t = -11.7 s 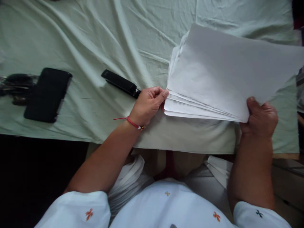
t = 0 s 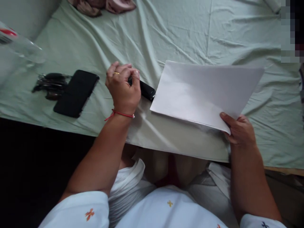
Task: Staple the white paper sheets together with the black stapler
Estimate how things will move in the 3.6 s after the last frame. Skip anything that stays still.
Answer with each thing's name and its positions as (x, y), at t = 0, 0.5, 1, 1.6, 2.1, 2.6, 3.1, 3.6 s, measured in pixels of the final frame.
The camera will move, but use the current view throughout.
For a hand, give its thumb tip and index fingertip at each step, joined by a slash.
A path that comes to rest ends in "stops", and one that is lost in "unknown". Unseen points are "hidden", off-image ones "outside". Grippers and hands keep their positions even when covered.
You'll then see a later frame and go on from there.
stack of white paper sheets: (204, 93) (207, 91) (208, 91) (206, 92) (225, 85) (226, 93) (238, 83) (237, 83)
left hand: (137, 73)/(141, 73) (145, 81)/(146, 85) (151, 78)/(151, 81) (163, 86)/(161, 79) unknown
right hand: (219, 113)/(223, 114) (218, 110)/(221, 111) (218, 111)/(222, 113) (218, 112)/(220, 111) (240, 117)/(245, 115) (248, 111)/(248, 112) (258, 110)/(259, 109) (256, 109)/(256, 109)

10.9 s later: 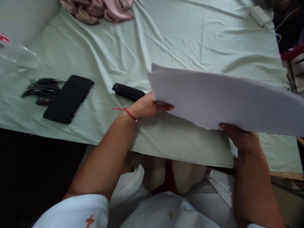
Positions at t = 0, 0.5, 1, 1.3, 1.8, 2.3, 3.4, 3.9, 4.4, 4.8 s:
stack of white paper sheets: (219, 101) (207, 92) (212, 93) (208, 97) (217, 88) (202, 95) (193, 100) (194, 94) stops
left hand: (173, 108)/(173, 100) (178, 107)/(176, 109) (182, 108)/(174, 81) (179, 105)/(178, 98) (182, 104)/(179, 108) (181, 108)/(182, 113) (177, 109)/(179, 113) (183, 110)/(184, 114) stops
right hand: (220, 124)/(228, 120) (227, 119)/(229, 120) (228, 114)/(231, 120) (225, 118)/(229, 124) (223, 115)/(224, 117) (209, 120)/(207, 122) (229, 118)/(245, 106) (192, 123)/(195, 117) (197, 123)/(193, 121) (194, 124)/(192, 124)

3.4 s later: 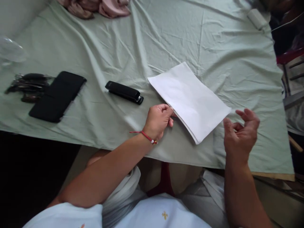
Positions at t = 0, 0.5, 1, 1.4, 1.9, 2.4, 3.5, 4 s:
stack of white paper sheets: (189, 100) (190, 94) (190, 94) (189, 95) (190, 96) (190, 96) stops
left hand: (172, 109)/(174, 113) (179, 111)/(180, 114) (178, 111)/(180, 115) (179, 111)/(181, 116) (178, 111)/(181, 116) (178, 112)/(181, 116) (180, 109)/(180, 116) (181, 109)/(179, 116)
right hand: (224, 119)/(241, 108) (188, 124)/(191, 117) (192, 124)/(189, 122) (189, 125)/(188, 125) (190, 124)/(189, 127) (189, 125)/(189, 129) (191, 123)/(190, 129) (196, 123)/(194, 127)

